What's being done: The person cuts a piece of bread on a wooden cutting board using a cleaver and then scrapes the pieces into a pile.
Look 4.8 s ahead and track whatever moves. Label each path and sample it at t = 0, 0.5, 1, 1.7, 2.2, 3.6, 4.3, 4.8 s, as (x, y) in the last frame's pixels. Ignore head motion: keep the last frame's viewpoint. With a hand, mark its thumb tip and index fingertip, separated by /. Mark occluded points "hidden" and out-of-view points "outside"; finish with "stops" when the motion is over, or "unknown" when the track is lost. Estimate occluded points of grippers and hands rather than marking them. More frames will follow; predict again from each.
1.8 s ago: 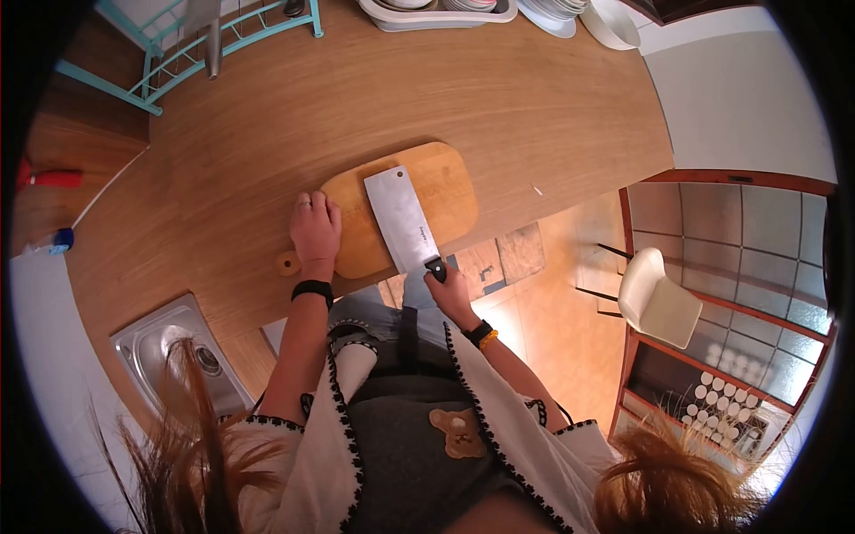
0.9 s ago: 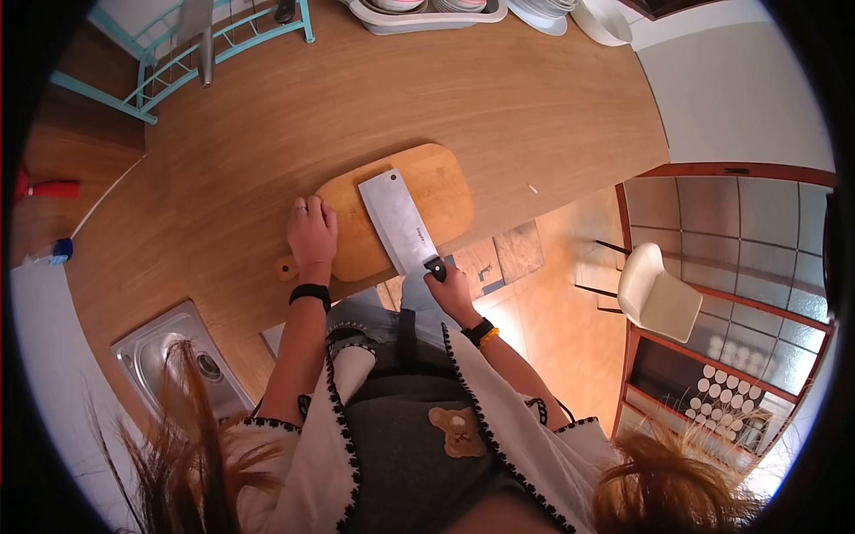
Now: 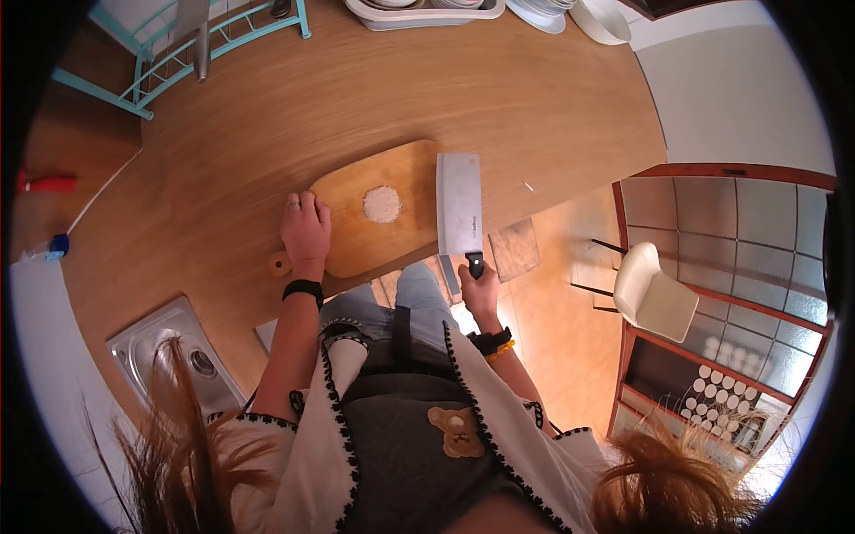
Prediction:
steel cleaver with black handle: (460, 208) (401, 223) (389, 219) (389, 218) (397, 219) (395, 219) (486, 201) (384, 225)
right hand: (462, 266)/(466, 271) (425, 281)/(433, 285) (421, 274)/(427, 277) (421, 274)/(425, 275) (426, 274)/(434, 278) (428, 271)/(434, 272) (466, 273)/(468, 280) (404, 276)/(418, 279)

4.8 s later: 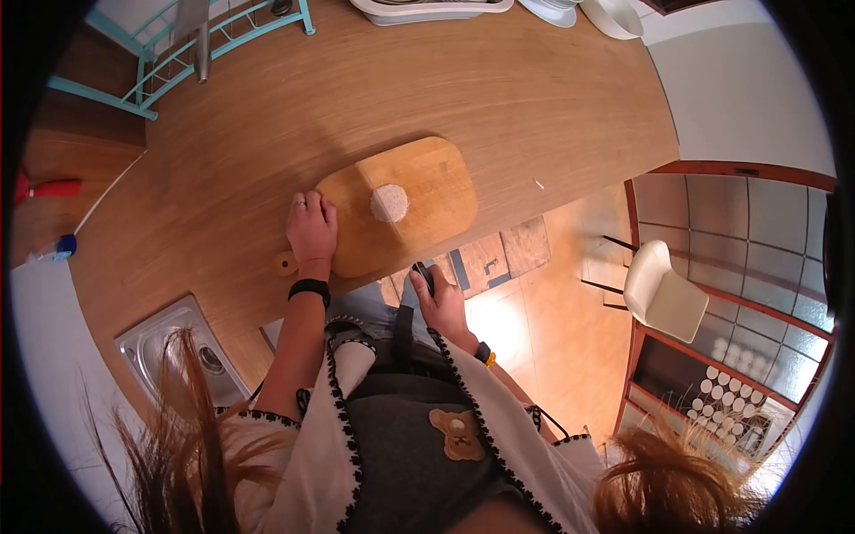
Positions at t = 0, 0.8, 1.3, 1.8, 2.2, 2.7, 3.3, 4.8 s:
steel cleaver with black handle: (391, 224) (407, 216) (413, 209) (422, 210) (381, 220) (374, 219) (364, 231) (407, 213)
left hand: (324, 199)/(317, 202) (324, 199)/(318, 203) (323, 199)/(317, 204) (317, 203)/(312, 208) (313, 202)/(309, 209) (311, 199)/(306, 207) (304, 202)/(300, 209) (305, 204)/(302, 212)
right hand: (412, 276)/(425, 279) (425, 271)/(432, 275) (437, 267)/(442, 275) (448, 266)/(454, 275) (417, 273)/(426, 280) (408, 273)/(419, 282) (400, 287)/(413, 294) (423, 273)/(429, 285)

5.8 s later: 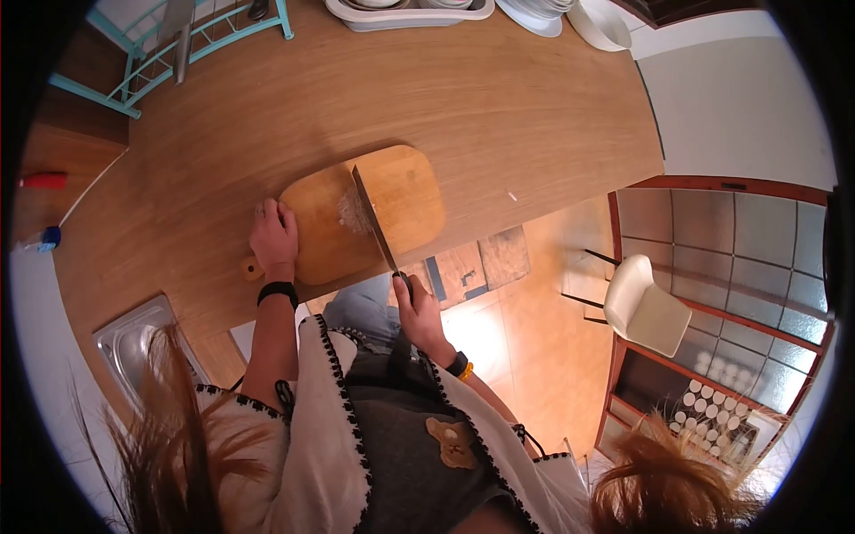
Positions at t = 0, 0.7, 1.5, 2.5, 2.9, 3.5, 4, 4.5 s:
steel cleaver with black handle: (375, 223) (366, 226) (379, 216) (357, 229) (360, 222) (375, 223) (373, 227) (375, 232)
right hand: (397, 282)/(403, 289) (391, 295)/(404, 280) (400, 283)/(405, 295) (374, 291)/(395, 287) (392, 279)/(415, 269) (399, 280)/(419, 270) (398, 289)/(421, 280) (398, 292)/(420, 287)

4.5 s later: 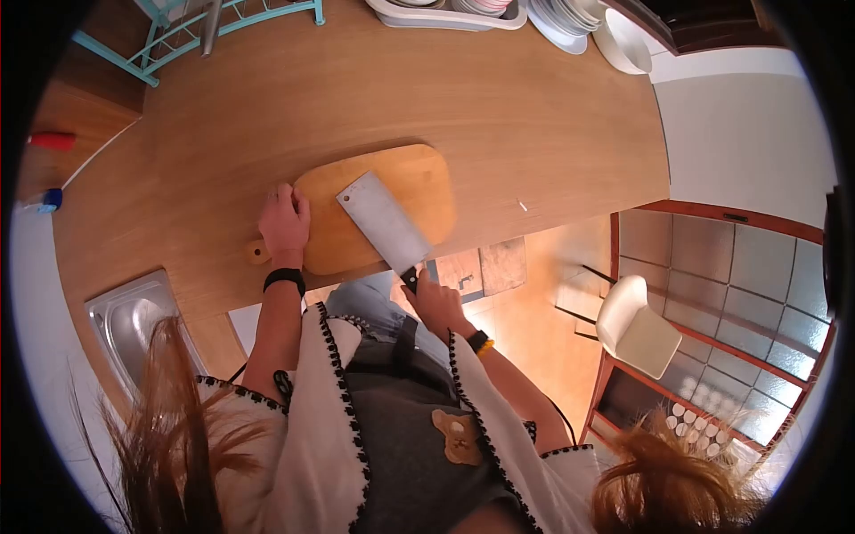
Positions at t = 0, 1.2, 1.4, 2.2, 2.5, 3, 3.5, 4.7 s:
steel cleaver with black handle: (385, 226) (379, 218) (384, 219) (400, 218) (416, 217) (386, 220) (382, 222) (365, 229)
right hand: (401, 288)/(424, 285) (398, 279)/(411, 296) (400, 278)/(413, 297) (409, 277)/(422, 300) (416, 279)/(426, 303) (394, 281)/(405, 303) (393, 283)/(407, 305) (380, 291)/(393, 308)

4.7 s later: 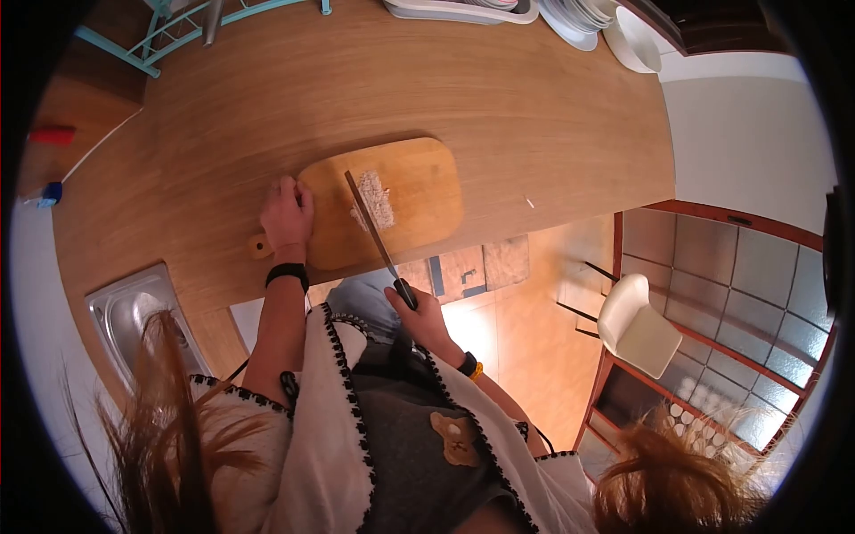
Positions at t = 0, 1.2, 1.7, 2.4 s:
steel cleaver with black handle: (371, 227) (391, 219) (401, 220) (418, 223)
right hand: (386, 291)/(399, 308) (402, 281)/(413, 302) (408, 282)/(417, 302) (418, 286)/(424, 306)

